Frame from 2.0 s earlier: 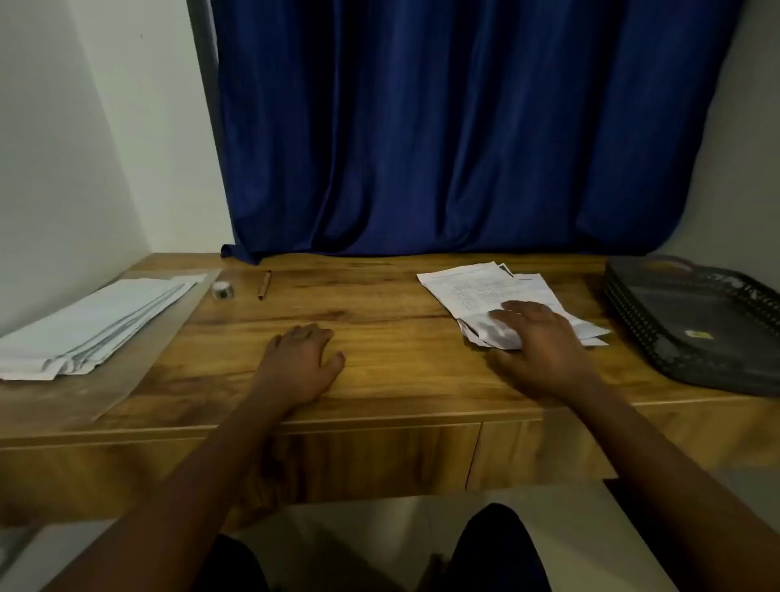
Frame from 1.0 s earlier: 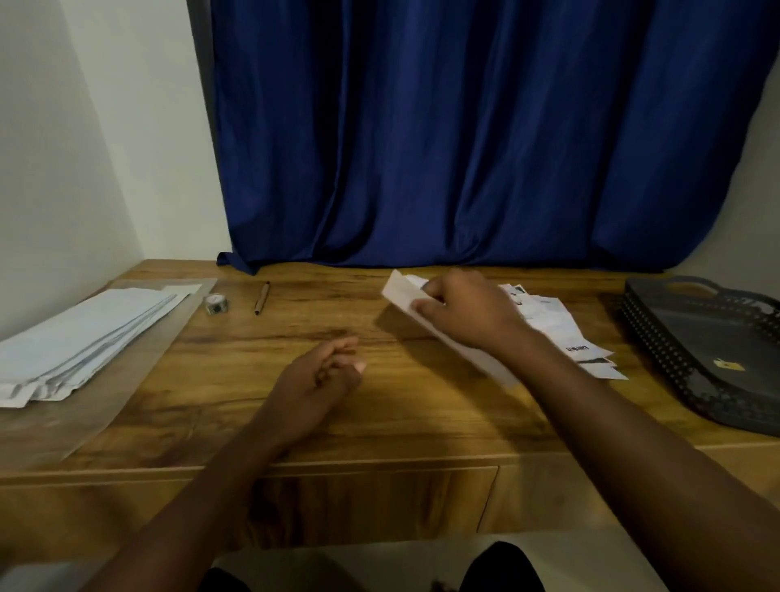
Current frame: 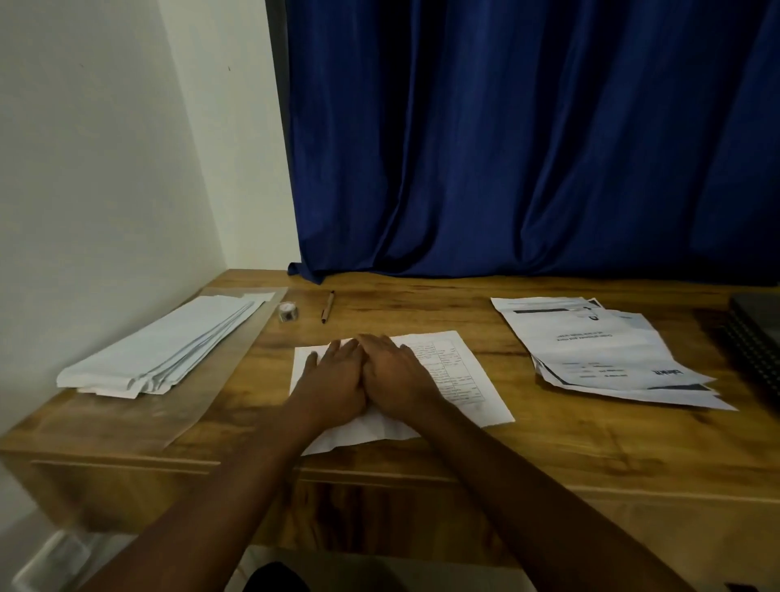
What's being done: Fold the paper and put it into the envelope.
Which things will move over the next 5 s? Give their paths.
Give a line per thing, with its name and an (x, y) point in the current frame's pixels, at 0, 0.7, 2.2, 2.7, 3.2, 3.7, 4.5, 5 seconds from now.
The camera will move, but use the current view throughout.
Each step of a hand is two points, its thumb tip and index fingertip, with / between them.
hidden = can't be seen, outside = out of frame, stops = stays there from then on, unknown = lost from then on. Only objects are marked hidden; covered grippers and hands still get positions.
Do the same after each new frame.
handwritten white paper sheet: (400, 386) (387, 389) (435, 367) (374, 381) (397, 369) (400, 364) (398, 379) (395, 372)
left hand: (369, 384)/(369, 342) (339, 377)/(328, 348) (430, 381)/(417, 350) (293, 323)/(305, 328) (375, 362)/(371, 342) (385, 373)/(372, 344) (399, 414)/(391, 373) (386, 403)/(393, 360)
right hand: (364, 363)/(361, 336) (433, 360)/(458, 347) (501, 347)/(525, 313) (409, 347)/(394, 350) (417, 371)/(412, 376) (384, 366)/(389, 346) (419, 418)/(418, 374) (423, 380)/(415, 348)

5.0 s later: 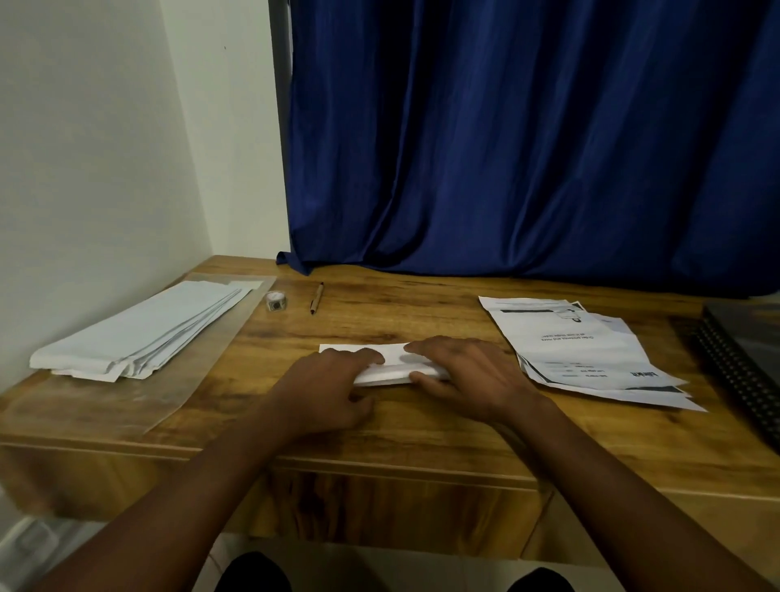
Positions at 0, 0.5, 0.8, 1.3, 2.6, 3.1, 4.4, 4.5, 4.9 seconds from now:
handwritten white paper sheet: (384, 365) (387, 352) (385, 346) (386, 355) (402, 355) (362, 334) (382, 349) (382, 350) (388, 358)
long white envelope: (139, 323) (139, 323) (139, 323) (139, 323) (139, 323) (139, 323) (117, 297) (109, 271) (239, 232)
left hand: (374, 395)/(382, 353) (375, 339)/(374, 324) (373, 339)/(362, 294) (378, 361)/(366, 330) (372, 354)/(386, 339) (357, 328)/(359, 327) (112, 281)/(111, 291) (92, 235)/(94, 243) (240, 275)/(239, 263)
right hand: (411, 373)/(404, 341) (414, 332)/(413, 306) (408, 328)/(408, 300) (404, 351)/(414, 326) (412, 301)/(405, 341) (370, 304)/(366, 306) (380, 318)/(377, 315) (381, 319)/(379, 316) (381, 325)/(378, 295)

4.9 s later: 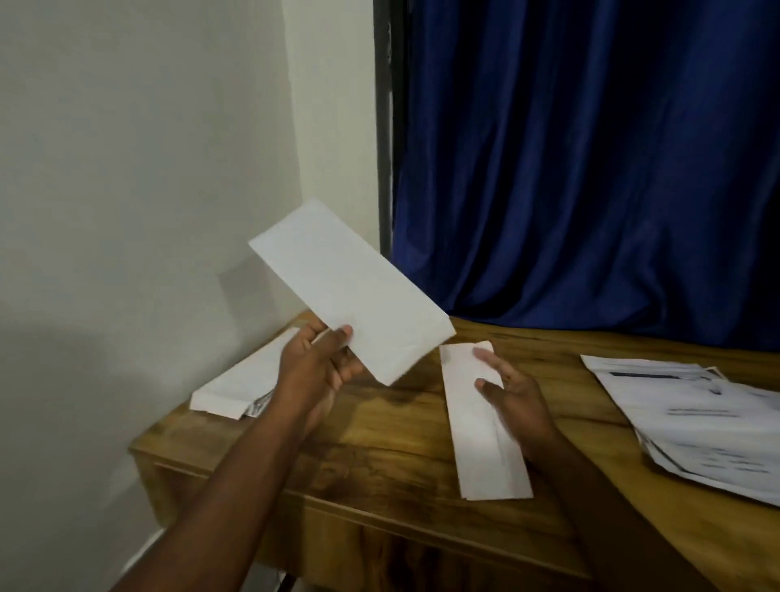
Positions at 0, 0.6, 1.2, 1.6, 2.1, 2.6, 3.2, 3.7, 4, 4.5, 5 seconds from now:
handwritten white paper sheet: (483, 419) (590, 481) (589, 505) (592, 506) (598, 502) (666, 456) (643, 466) (568, 425) (557, 416) (575, 424) hidden
long white envelope: (351, 293) (467, 422) (458, 423) (463, 421) (467, 426) (445, 414) (450, 403) (445, 408) (444, 406) (469, 406) (474, 408)
left hand: (347, 330)/(347, 319) (529, 520)/(524, 538) (524, 486)/(521, 375) (533, 479)/(529, 370) (535, 480)/(529, 377) (511, 461)/(503, 368) (512, 458)/(511, 355) (507, 455)/(506, 361) (509, 449)/(504, 356) (528, 455)/(528, 356) (539, 457)/(542, 354)
right hand: (476, 383)/(472, 350) (559, 406)/(543, 407) (543, 430)/(539, 420) (550, 425)/(557, 410) (540, 400)/(568, 415) (622, 409)/(623, 359) (591, 439)/(592, 433) (579, 406)/(602, 361) (649, 431)/(657, 427) (576, 404)/(585, 413) (561, 419)/(552, 414)

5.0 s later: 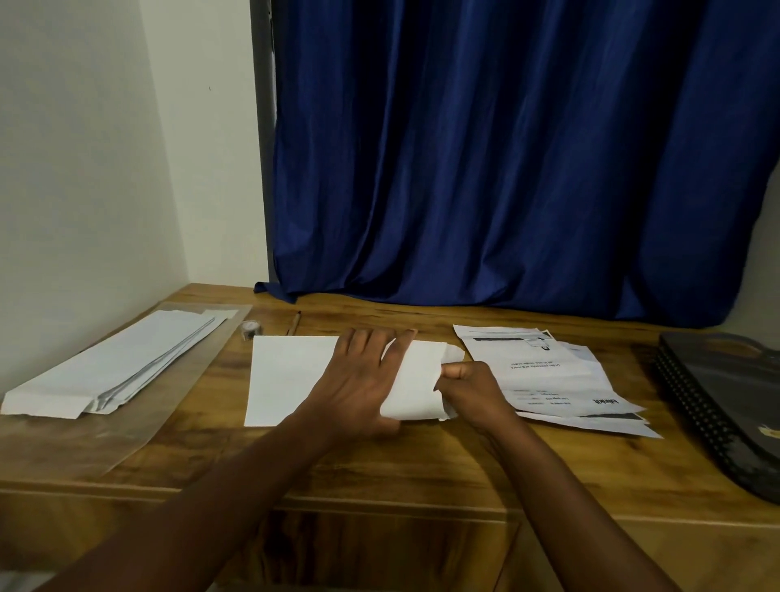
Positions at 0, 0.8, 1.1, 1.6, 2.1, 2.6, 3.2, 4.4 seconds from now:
long white envelope: (350, 381) (355, 367) (345, 405) (388, 407) (389, 420) (376, 439) (333, 355) (329, 404)
left hand: (409, 419)/(412, 326) (431, 386)/(387, 291) (378, 337)/(357, 325) (374, 341)/(364, 332) (372, 336)/(370, 336) (381, 350)/(376, 336) (331, 329)/(350, 318) (343, 421)/(355, 404)
right hand: (428, 383)/(422, 379) (424, 342)/(431, 345) (404, 349)/(418, 352) (397, 340)/(403, 336) (389, 334)/(387, 340) (381, 346)/(386, 352) (417, 310)/(413, 312) (401, 383)/(405, 357)

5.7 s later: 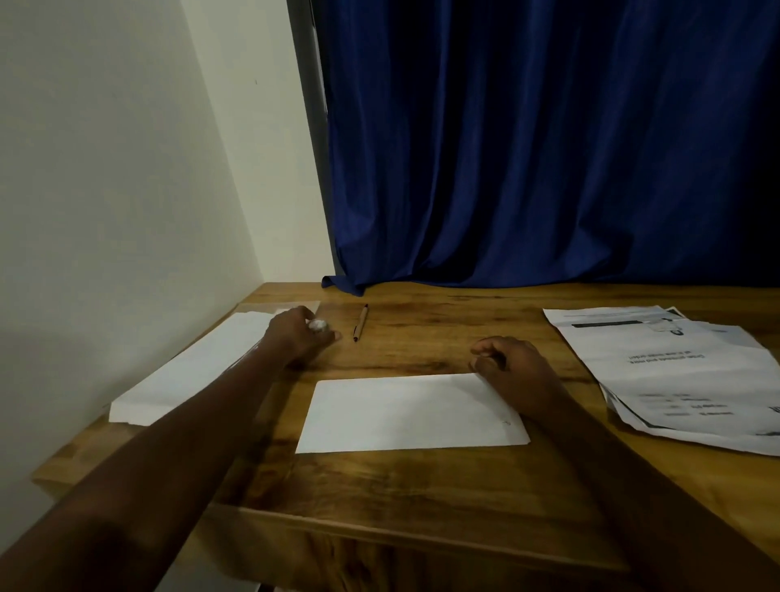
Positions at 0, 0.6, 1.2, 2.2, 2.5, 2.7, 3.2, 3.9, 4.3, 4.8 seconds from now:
small roll of stamps: (318, 326) (459, 322) (466, 327) (455, 329) (448, 328) (446, 328) (454, 328) (461, 329) (464, 329) (472, 331)
left hand: (343, 334)/(312, 320) (465, 323)/(461, 310) (456, 322)/(464, 320) (459, 331)/(453, 318) (457, 330)/(450, 318) (459, 330)/(450, 319) (463, 337)/(456, 314) (463, 338)/(464, 316) (463, 339)/(464, 315) (470, 343)/(475, 315)
right hand: (473, 359)/(473, 348) (483, 339)/(475, 329) (479, 335)/(474, 323) (485, 331)/(480, 328) (485, 329)/(480, 326) (485, 328)/(480, 327) (483, 326)/(479, 329) (490, 324)/(493, 324) (489, 325)/(489, 325) (491, 328)/(497, 321)

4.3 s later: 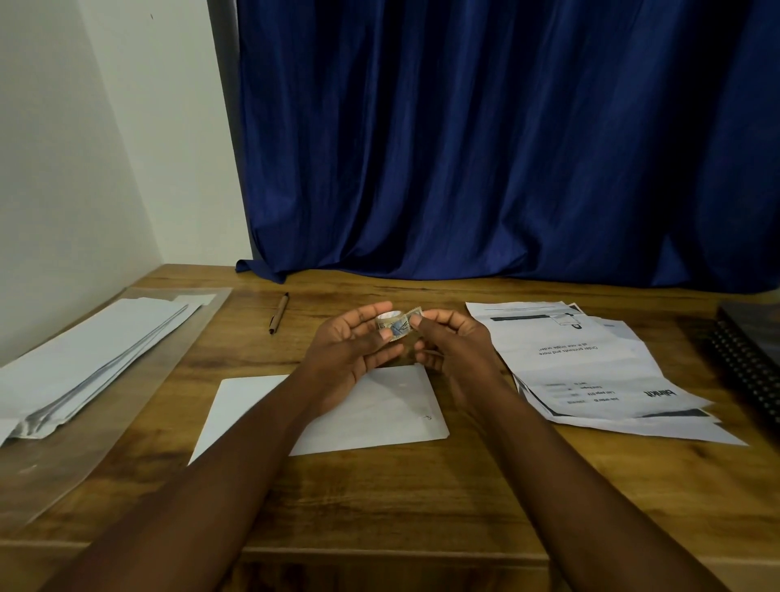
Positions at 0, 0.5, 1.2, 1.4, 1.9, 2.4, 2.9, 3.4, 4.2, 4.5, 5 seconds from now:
small roll of stamps: (389, 322) (397, 325) (391, 321) (395, 323) (381, 320) (373, 317) (331, 337) stops
single postage stamp: (406, 323) (408, 329) (406, 324) (408, 327) (402, 320) (423, 312) (429, 328) (406, 366) (386, 377) stops
left hand: (388, 333)/(389, 307) (395, 337)/(401, 308) (394, 334)/(389, 306) (396, 337)/(392, 309) (386, 333)/(376, 308) (385, 329)/(363, 304) (344, 344)/(328, 316) (391, 407)/(383, 379) (391, 407)/(387, 377) (389, 409)/(385, 387) (387, 409)/(387, 388)
right hand: (415, 318)/(415, 319) (417, 322)/(423, 314) (412, 320)/(404, 319) (414, 318)/(402, 323) (415, 315)/(407, 318) (428, 304)/(420, 308) (427, 320)/(430, 325) (410, 367)/(406, 362) (394, 380)/(385, 378) (393, 382)/(384, 380) (389, 380)/(394, 353)

